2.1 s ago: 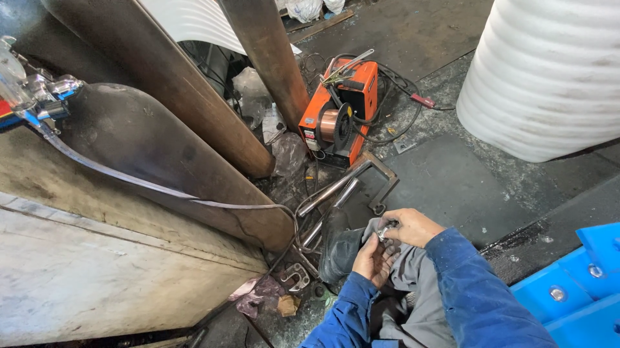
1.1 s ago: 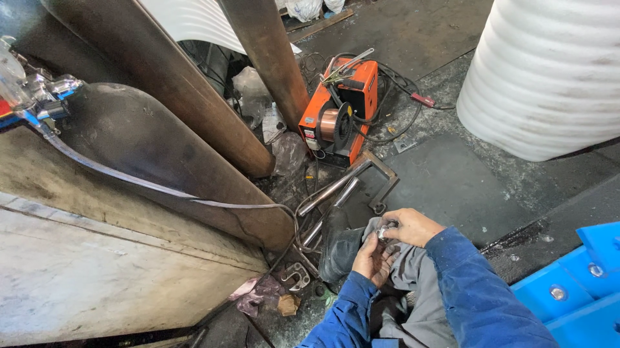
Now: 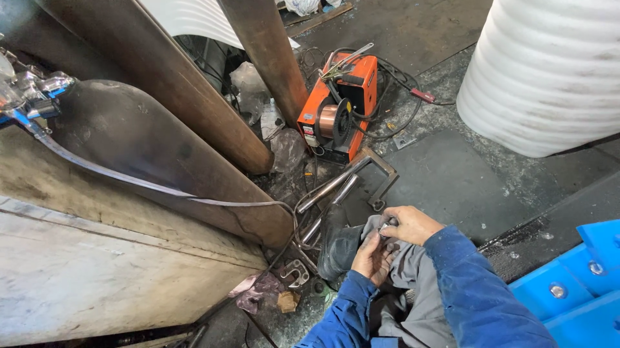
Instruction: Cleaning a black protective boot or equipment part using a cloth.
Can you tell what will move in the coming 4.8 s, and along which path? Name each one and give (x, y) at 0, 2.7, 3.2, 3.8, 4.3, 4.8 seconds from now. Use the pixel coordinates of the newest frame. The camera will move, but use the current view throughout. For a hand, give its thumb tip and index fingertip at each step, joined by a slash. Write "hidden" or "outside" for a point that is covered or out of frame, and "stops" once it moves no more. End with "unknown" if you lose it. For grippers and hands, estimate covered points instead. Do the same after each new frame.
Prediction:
small shiny metal bolt: (384, 227) (371, 223) (374, 220) (367, 223) stops
right hand: (384, 232)/(384, 224) (371, 223)/(370, 219) (379, 227)/(370, 221) (375, 226)/(376, 218) (376, 228)/(372, 221) (379, 229)/(377, 217)

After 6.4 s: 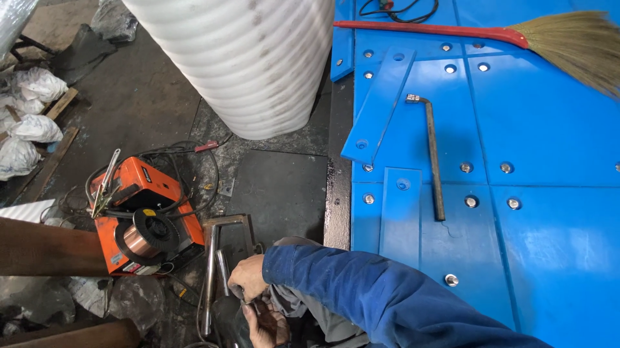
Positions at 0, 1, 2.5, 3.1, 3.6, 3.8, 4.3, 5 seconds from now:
small shiny metal bolt: (249, 302) (260, 293) stops
left hand: (245, 307)/(249, 290) (255, 303)/(256, 289) stops
right hand: (249, 305)/(244, 297) (253, 298)/(247, 282) (251, 296)/(247, 288) (251, 296)/(249, 285) (252, 295)/(246, 277) (251, 297)/(250, 288) (253, 295)/(248, 280) (254, 298)/(249, 290)

